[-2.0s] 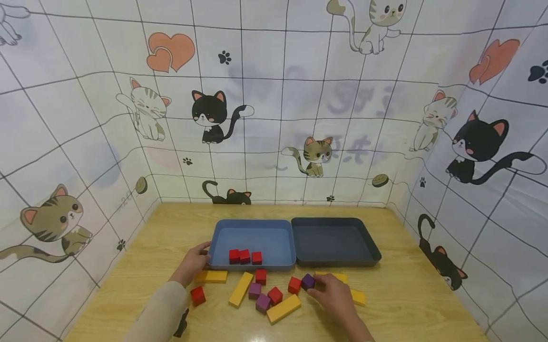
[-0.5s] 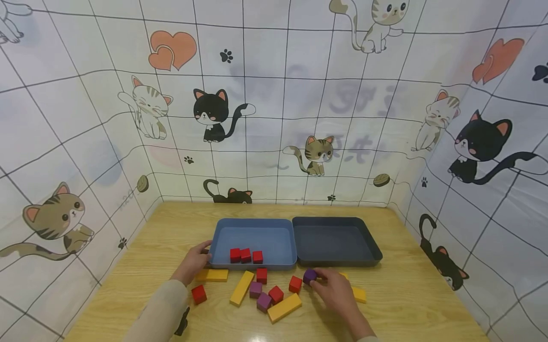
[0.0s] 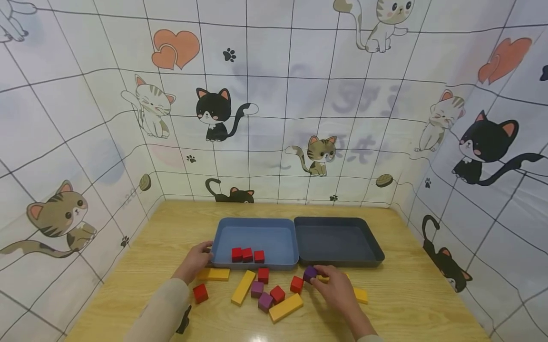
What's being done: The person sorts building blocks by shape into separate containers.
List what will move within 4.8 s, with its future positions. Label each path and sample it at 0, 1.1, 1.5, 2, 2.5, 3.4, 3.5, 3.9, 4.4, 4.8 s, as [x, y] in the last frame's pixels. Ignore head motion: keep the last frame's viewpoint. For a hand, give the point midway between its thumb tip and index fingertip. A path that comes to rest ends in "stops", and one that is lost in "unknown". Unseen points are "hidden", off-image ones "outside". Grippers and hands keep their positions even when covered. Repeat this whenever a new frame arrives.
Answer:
dark purple cube block: [310, 275] [305, 266] [300, 259] [292, 254] [279, 250] [269, 255] stops
right hand: [316, 275] [310, 266] [305, 260] [298, 255] [284, 250] [273, 253] [273, 254] [275, 251] [283, 246] [293, 247]

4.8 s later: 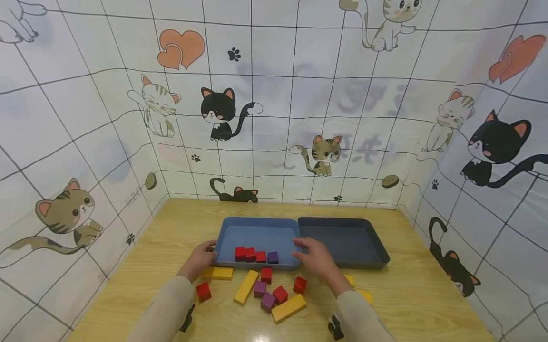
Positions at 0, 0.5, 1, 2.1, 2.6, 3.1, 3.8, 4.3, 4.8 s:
right hand: [296, 248] [303, 252] [308, 257] [308, 281] [306, 282] [305, 284] [304, 285] [304, 283] [303, 278]

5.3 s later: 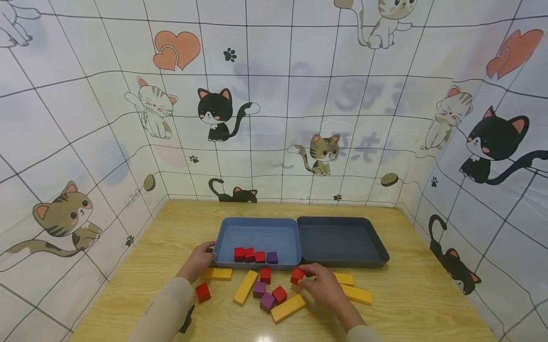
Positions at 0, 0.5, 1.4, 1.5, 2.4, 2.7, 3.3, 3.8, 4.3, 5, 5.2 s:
red cube block: [297, 276] [296, 275] [292, 265] [292, 264] [285, 252] [282, 253] [283, 253] [286, 260] stops
right hand: [301, 276] [299, 273] [296, 265] [295, 265] [288, 252] [285, 252] [286, 252] [285, 252] [287, 251] stops

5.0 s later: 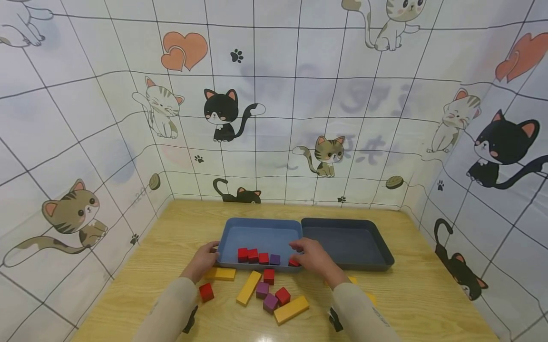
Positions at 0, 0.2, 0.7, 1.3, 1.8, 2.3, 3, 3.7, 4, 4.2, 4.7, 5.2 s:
red cube block: [283, 296] [283, 296] [283, 296] [283, 296] [283, 296] [283, 296] [282, 296] [282, 296] [283, 294] [283, 292] [283, 288] [283, 281]
right hand: [293, 252] [293, 253] [293, 255] [290, 265] [289, 275] [287, 286] [285, 294] [287, 294] [287, 292] [287, 291] [287, 286] [286, 280]

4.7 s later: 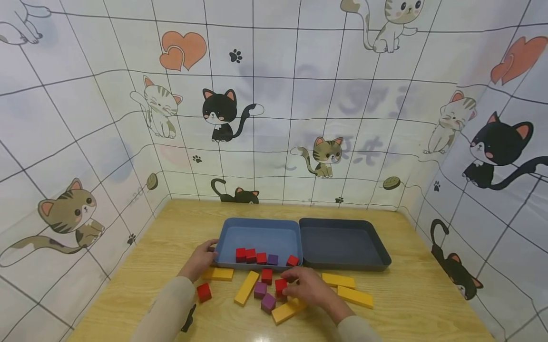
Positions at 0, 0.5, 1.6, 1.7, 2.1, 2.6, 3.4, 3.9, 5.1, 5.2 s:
red cube block: [281, 288] [281, 281] [286, 254] [287, 252] [285, 244] [282, 242] [282, 247] stops
right hand: [285, 286] [284, 280] [290, 255] [290, 252] [289, 243] [285, 241] [285, 239] [287, 241] [280, 268] [280, 271]

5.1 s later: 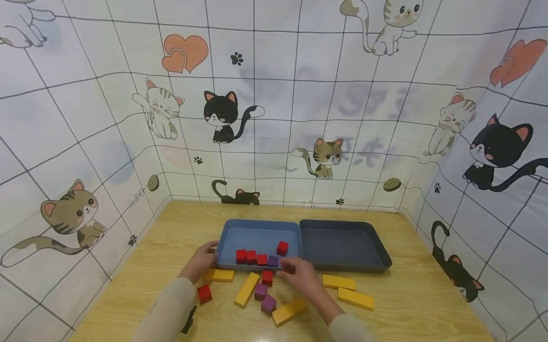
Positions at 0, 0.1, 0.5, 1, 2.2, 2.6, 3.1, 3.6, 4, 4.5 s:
light purple cube block: [269, 305] [269, 305] [269, 305] [269, 305] [268, 304] [268, 304] [267, 302] [267, 297] [268, 291] [272, 282]
right hand: [281, 269] [281, 272] [281, 283] [277, 297] [270, 308] [269, 308] [268, 303] [268, 299] [269, 292] [274, 283]

